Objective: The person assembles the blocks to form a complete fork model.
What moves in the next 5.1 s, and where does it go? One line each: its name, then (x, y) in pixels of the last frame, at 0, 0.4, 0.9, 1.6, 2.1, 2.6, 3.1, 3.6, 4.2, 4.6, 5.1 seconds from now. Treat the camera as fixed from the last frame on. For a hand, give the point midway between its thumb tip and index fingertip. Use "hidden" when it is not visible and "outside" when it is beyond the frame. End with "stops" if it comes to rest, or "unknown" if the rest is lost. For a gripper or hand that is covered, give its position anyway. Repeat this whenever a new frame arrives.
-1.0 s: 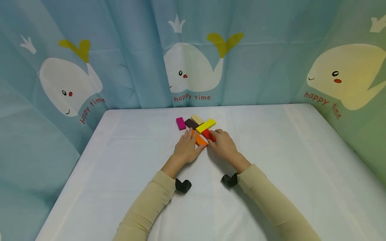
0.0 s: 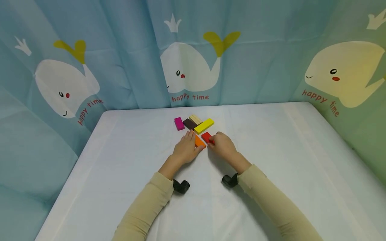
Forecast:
red block: (209, 139) (209, 141) (210, 143) (212, 147) (213, 150) (214, 152) (216, 156) (216, 158) (216, 160) (216, 163) (216, 165)
orange block: (197, 140) hidden hidden (198, 145) (199, 146) (199, 146) (200, 146) (201, 147) stops
right hand: (217, 143) (218, 146) (219, 148) (220, 153) (222, 158) (223, 160) (225, 163) (225, 166) (224, 169) (224, 172) (224, 173)

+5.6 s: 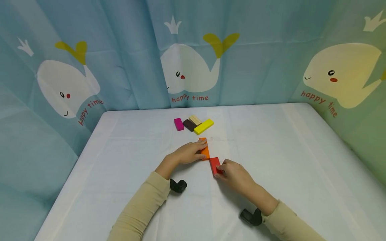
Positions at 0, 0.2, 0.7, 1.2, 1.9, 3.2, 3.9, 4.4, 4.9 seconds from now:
red block: (215, 167) (215, 169) (215, 171) (214, 173) (211, 175) (208, 173) stops
right hand: (224, 176) (224, 179) (224, 180) (224, 183) (221, 184) (218, 181) (216, 181) (216, 161) (217, 147)

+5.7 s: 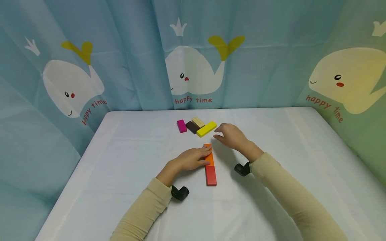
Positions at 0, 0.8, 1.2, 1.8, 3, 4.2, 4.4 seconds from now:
right hand: (222, 135) (222, 129) (223, 126) (218, 126) (219, 130) (221, 135) (221, 136)

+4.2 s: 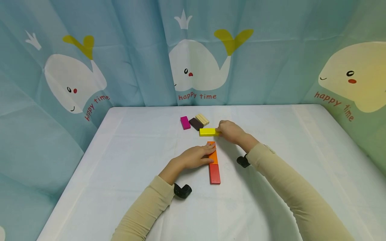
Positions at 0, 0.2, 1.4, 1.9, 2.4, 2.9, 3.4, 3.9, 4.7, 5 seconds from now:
right hand: (225, 133) (225, 134) (225, 139) (226, 140) (225, 141) (225, 142) (226, 141) (224, 139) (220, 143) (219, 144)

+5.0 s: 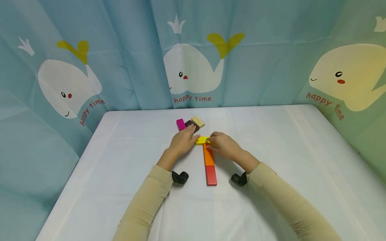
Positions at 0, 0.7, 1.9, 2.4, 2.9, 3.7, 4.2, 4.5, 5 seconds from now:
dark brown block: (192, 126) (192, 126) (192, 129) (191, 131) (190, 132) (190, 133) stops
left hand: (205, 131) (201, 126) (201, 130) (201, 132) (200, 132) (199, 134) stops

